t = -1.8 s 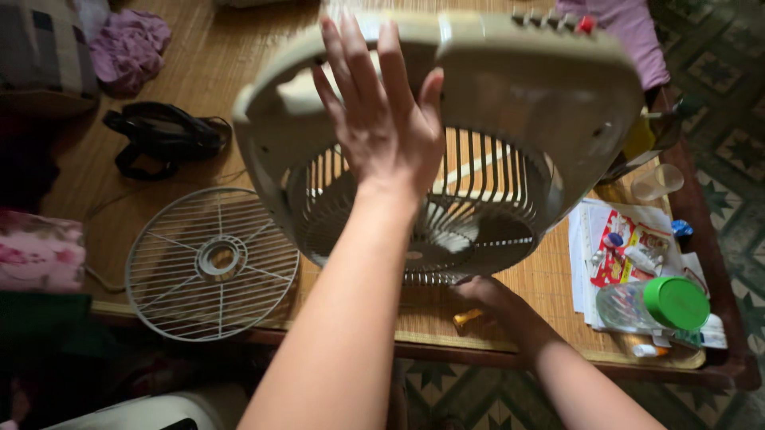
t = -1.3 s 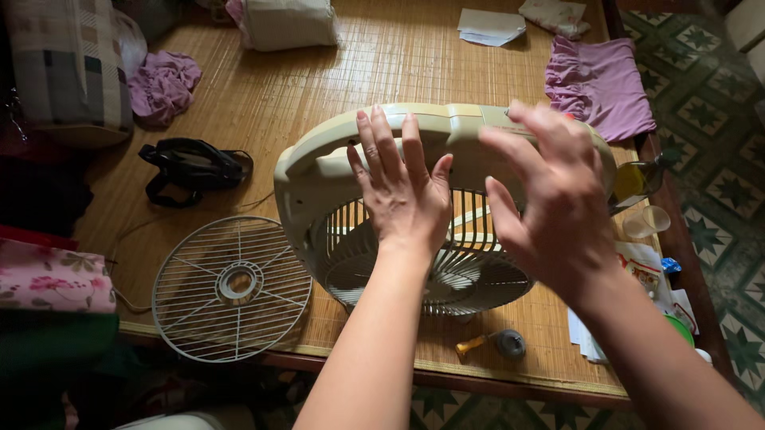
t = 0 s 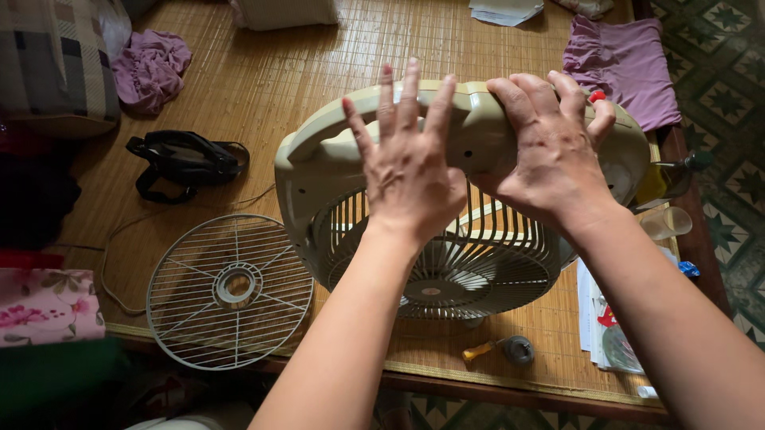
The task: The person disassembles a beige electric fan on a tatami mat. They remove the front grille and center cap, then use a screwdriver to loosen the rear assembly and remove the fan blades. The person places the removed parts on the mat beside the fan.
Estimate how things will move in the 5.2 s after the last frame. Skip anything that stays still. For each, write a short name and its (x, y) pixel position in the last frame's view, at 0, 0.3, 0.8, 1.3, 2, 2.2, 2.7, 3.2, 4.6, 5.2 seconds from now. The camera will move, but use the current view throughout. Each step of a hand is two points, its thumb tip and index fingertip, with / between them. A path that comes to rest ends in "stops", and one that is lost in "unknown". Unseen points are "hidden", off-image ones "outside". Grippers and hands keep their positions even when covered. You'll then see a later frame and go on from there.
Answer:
left hand: (442, 168)/(443, 75) (461, 177)/(467, 78) (472, 172)/(477, 77) (469, 119)/(480, 71) (459, 119)/(484, 61) (455, 121)/(480, 65) (448, 136)/(487, 68) (440, 142)/(464, 71) (329, 213)/(269, 189) (329, 191)/(273, 131)
right hand: (489, 181)/(495, 84) (491, 174)/(492, 81) (489, 168)/(493, 75) (491, 150)/(501, 72) (580, 243)/(631, 169) (583, 239)/(654, 181) (562, 243)/(614, 188) (567, 251)/(592, 222) (570, 245)/(577, 220) (571, 246)/(573, 223)

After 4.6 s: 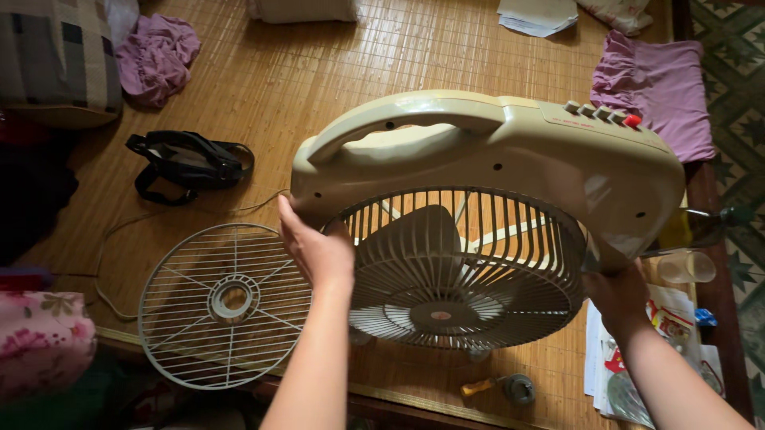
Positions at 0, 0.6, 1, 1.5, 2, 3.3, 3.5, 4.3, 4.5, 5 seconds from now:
beige electric box fan: (472, 227) (474, 224) (473, 223) (474, 215) (467, 219) (463, 224) (464, 219) (459, 223) (458, 236) (441, 240)
left hand: (337, 223)/(277, 195) (339, 201)/(286, 139) (361, 172)/(376, 95) (369, 172)/(371, 92) (373, 171)/(373, 95) (376, 159)/(393, 88) (378, 156)/(387, 84) (380, 132)/(386, 58) (383, 137)/(387, 76) (378, 140)/(377, 95)
right hand: (583, 271)/(592, 245) (584, 272)/(587, 249) (584, 274)/(588, 239) (574, 294)/(588, 268) (493, 363)/(509, 353) (470, 368)/(481, 346) (530, 321)/(539, 312) (561, 287)/(560, 284) (565, 289)/(565, 286) (550, 277)/(548, 284)

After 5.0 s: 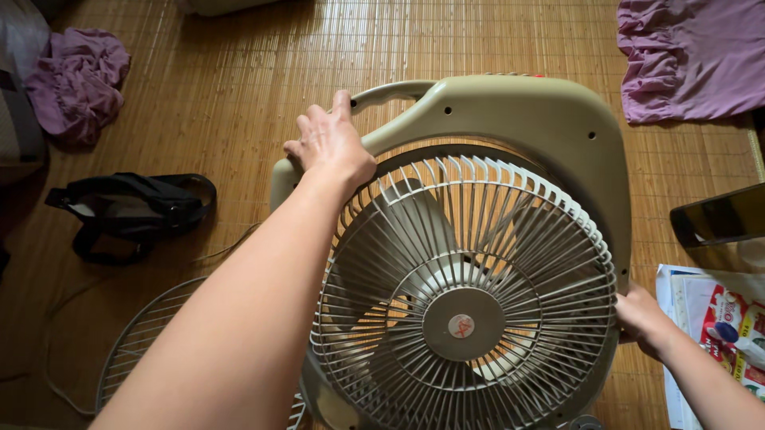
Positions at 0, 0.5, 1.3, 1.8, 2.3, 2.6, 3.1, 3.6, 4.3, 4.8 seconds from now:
beige electric box fan: (457, 272) (441, 262) (443, 268) (441, 271) (439, 272) (440, 275) (440, 278) (440, 277) (432, 272) (429, 263)
left hand: (355, 164)/(344, 103) (350, 163)/(339, 119) (359, 174)/(351, 137) (366, 171)/(355, 138) (367, 174)/(357, 143) (367, 176)/(359, 149) (367, 180)/(358, 151) (373, 170)/(357, 140) (456, 153)/(450, 151) (467, 244)/(463, 273)
right hand: (599, 293)/(596, 298) (573, 271)/(577, 273) (564, 274)/(566, 279) (560, 275)/(564, 283) (561, 273)/(564, 285) (561, 276)/(564, 285) (560, 271)/(565, 276) (559, 282)/(564, 290) (554, 292)/(551, 292) (530, 208)/(540, 174)

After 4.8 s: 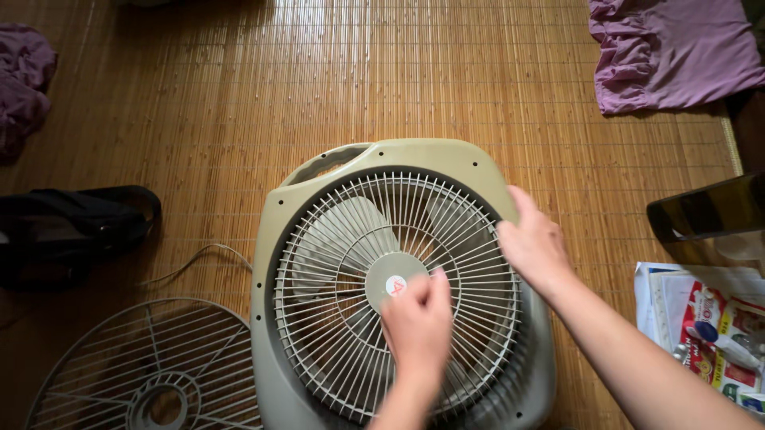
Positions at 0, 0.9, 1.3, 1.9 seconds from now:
beige electric box fan: (400, 289) (395, 305) stops
left hand: (438, 273)/(435, 304) outside (506, 268)/(493, 258) (517, 315)/(507, 306)
right hand: (507, 225)/(517, 185) (486, 253)/(478, 232) (553, 306)/(540, 300) (485, 426)/(528, 401)

